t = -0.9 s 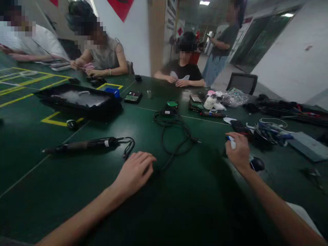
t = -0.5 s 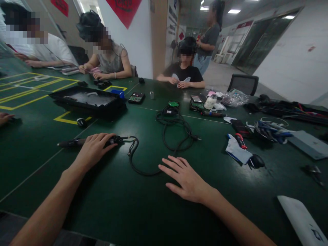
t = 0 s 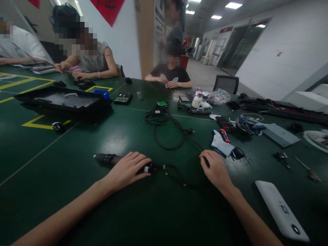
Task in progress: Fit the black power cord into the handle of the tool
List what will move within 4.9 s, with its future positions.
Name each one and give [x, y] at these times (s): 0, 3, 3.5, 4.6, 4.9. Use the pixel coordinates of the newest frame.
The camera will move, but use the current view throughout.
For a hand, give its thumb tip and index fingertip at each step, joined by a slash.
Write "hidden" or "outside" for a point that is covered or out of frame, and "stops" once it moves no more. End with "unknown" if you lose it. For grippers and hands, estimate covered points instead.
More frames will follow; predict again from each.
black electric screwdriver: [126, 163] [143, 158] [138, 158] [137, 157] [137, 155]
left hand: [148, 174]/[153, 160] [166, 166]/[172, 155] [165, 165]/[165, 158] [161, 167]/[164, 161] [162, 168]/[164, 163]
right hand: [202, 157]/[200, 156] [182, 171]/[183, 165] [175, 168]/[174, 172] [175, 169]/[173, 166] [176, 169]/[173, 169]

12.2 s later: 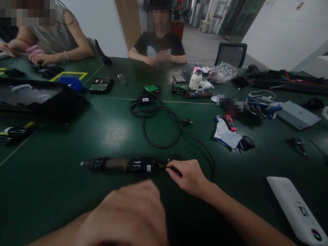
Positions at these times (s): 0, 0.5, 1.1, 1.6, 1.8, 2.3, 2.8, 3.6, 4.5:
black electric screwdriver: [120, 165] [120, 164] [120, 165] [120, 165] [120, 165] [119, 165] [120, 165] [32, 163] [63, 166]
black power cord: [174, 128] [174, 128] [174, 128] [174, 128] [174, 128] [174, 128] [174, 128] [157, 134] [175, 134]
left hand: [151, 211]/[169, 204] [158, 171]/[162, 165] [157, 172]/[162, 165] [155, 172]/[163, 166] [157, 172]/[161, 164] [156, 172]/[162, 166] [159, 170]/[164, 165] [79, 148]/[82, 140] [151, 175]/[152, 174]
right hand: [169, 171]/[168, 169] [168, 170]/[169, 170] [168, 171]/[168, 169] [168, 171]/[168, 170] [168, 171]/[168, 170] [168, 171]/[167, 169] [169, 173]/[166, 170] [176, 169]/[169, 166] [175, 215]/[168, 211]

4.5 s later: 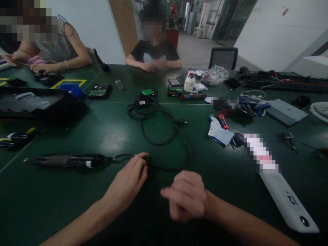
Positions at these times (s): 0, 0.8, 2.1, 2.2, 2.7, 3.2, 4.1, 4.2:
black electric screwdriver: [67, 161] [127, 160] [125, 152] [124, 152] stops
black power cord: [169, 131] [171, 127] [169, 126] [169, 126] [165, 125] stops
left hand: [147, 169]/[148, 169] [160, 173]/[164, 172] [156, 159]/[159, 155] [156, 159]/[159, 154] stops
right hand: [167, 201]/[161, 197] [168, 177]/[164, 173] [164, 159]/[166, 161] [163, 159]/[165, 160] stops

